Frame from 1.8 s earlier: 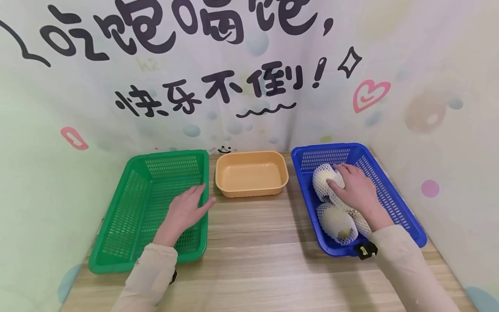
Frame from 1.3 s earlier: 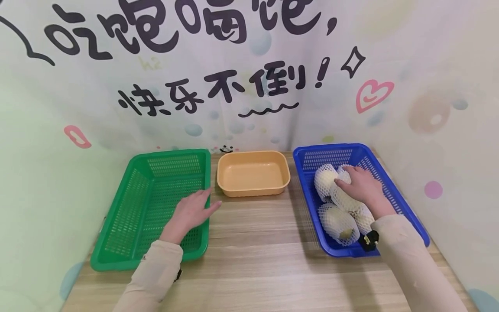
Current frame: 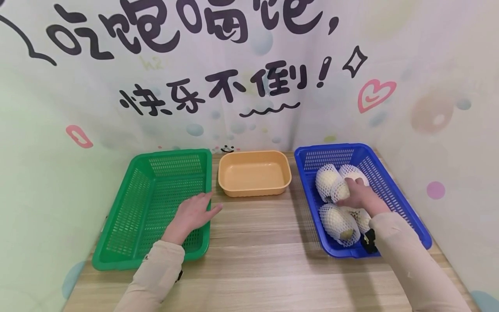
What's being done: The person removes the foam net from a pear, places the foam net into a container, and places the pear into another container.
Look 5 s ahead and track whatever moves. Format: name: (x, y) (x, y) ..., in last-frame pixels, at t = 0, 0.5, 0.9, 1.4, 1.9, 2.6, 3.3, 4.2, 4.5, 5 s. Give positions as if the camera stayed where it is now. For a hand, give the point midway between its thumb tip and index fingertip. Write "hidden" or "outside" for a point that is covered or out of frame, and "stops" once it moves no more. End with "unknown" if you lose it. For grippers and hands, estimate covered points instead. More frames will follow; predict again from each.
pale yellow pear: (343, 192) (344, 190) (347, 186) (342, 178) (330, 175) (307, 174) (283, 181) (260, 195) (257, 202) (254, 210)
white foam net sleeve: (341, 192) (341, 190) (344, 184) (339, 176) (327, 174) (304, 174) (279, 180) (257, 194) (254, 202) (251, 208)
right hand: (340, 190) (341, 188) (343, 183) (337, 173) (325, 168) (302, 169) (277, 178) (255, 193) (252, 200) (249, 207)

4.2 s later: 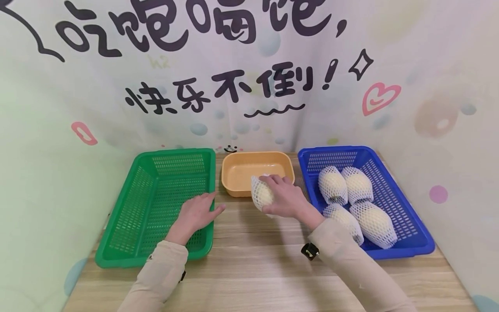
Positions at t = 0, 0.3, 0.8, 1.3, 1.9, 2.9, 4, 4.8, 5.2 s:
pale yellow pear: (265, 195) (261, 203) (259, 210) (257, 213) (255, 216) (259, 215) stops
white foam net sleeve: (262, 194) (258, 202) (255, 208) (255, 212) (252, 215) (256, 213) (263, 216) stops
left hand: (220, 199) (221, 199) (220, 199) (220, 199) (221, 199) (232, 199) (258, 215) (257, 213) (247, 211)
right hand: (260, 193) (257, 200) (253, 207) (253, 211) (252, 215) (258, 212) (265, 216) stops

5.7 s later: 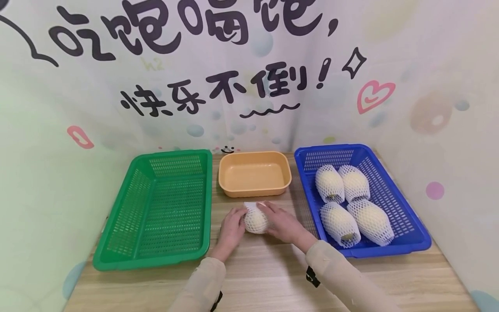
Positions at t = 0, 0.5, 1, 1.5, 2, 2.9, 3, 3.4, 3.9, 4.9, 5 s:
white foam net sleeve: (256, 218) (257, 218) (259, 218) (260, 220) (261, 220) (261, 221) (261, 221) (262, 221) (262, 222) (270, 216) (271, 214)
left hand: (245, 214) (252, 218) (253, 219) stops
right hand: (260, 217) (260, 217) (266, 213) (264, 214) (269, 212) (265, 214) (266, 214) (271, 212) (266, 215) (276, 204) (277, 200)

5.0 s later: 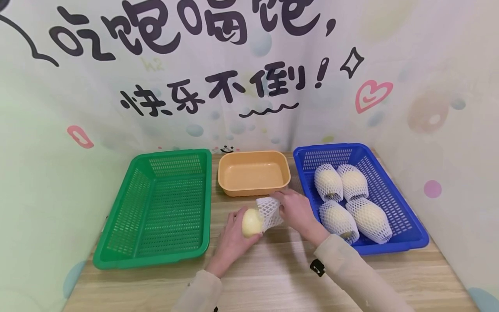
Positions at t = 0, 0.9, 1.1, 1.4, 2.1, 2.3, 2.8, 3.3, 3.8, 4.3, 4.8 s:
pale yellow pear: (251, 223) (219, 199) (209, 194) (194, 185) (184, 181) (183, 181) (182, 184) (183, 192) (181, 204) (182, 205) (188, 208)
white foam net sleeve: (270, 212) (271, 176) (271, 172) (270, 162) (266, 156) (265, 154) (262, 152) (261, 154) (259, 162) (259, 174) (256, 179)
left hand: (254, 221) (222, 197) (213, 193) (198, 184) (186, 178) (186, 178) (183, 182) (184, 190) (184, 200) (187, 203) (191, 207)
right hand: (277, 199) (283, 168) (284, 163) (284, 155) (279, 150) (278, 148) (274, 146) (272, 149) (269, 158) (270, 168) (260, 174)

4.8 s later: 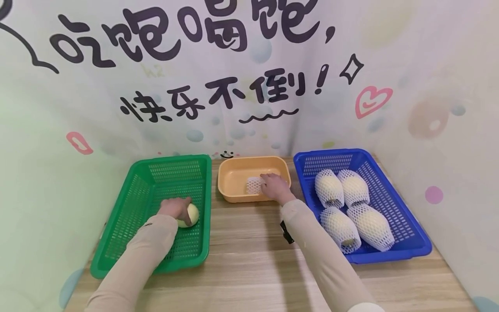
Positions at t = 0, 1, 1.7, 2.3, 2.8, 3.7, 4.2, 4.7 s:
pale yellow pear: (187, 215) (185, 220) (172, 223) stops
pear wrapped in white foam net: (341, 229) (341, 229) (341, 229) (341, 229) (341, 229) (341, 229) (345, 239) (342, 238)
left hand: (190, 213) (190, 210) (204, 187) (220, 191) (222, 198) (224, 205) stops
right hand: (260, 179) (263, 163) (284, 156) (309, 163) (326, 183) (329, 210) (327, 220) (327, 224)

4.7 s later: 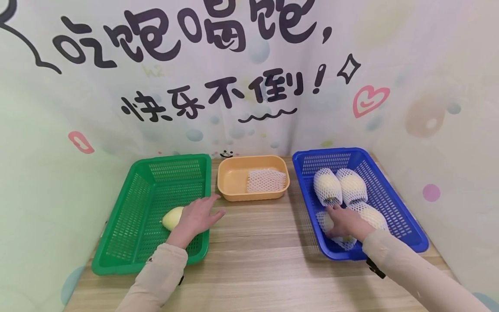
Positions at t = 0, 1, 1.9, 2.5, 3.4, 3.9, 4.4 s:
pear wrapped in white foam net: (334, 229) (334, 213) (321, 198) (284, 196) (255, 215) (249, 217) (247, 218)
right hand: (325, 222) (328, 206) (313, 191) (280, 192) (256, 210) (250, 212) (248, 214)

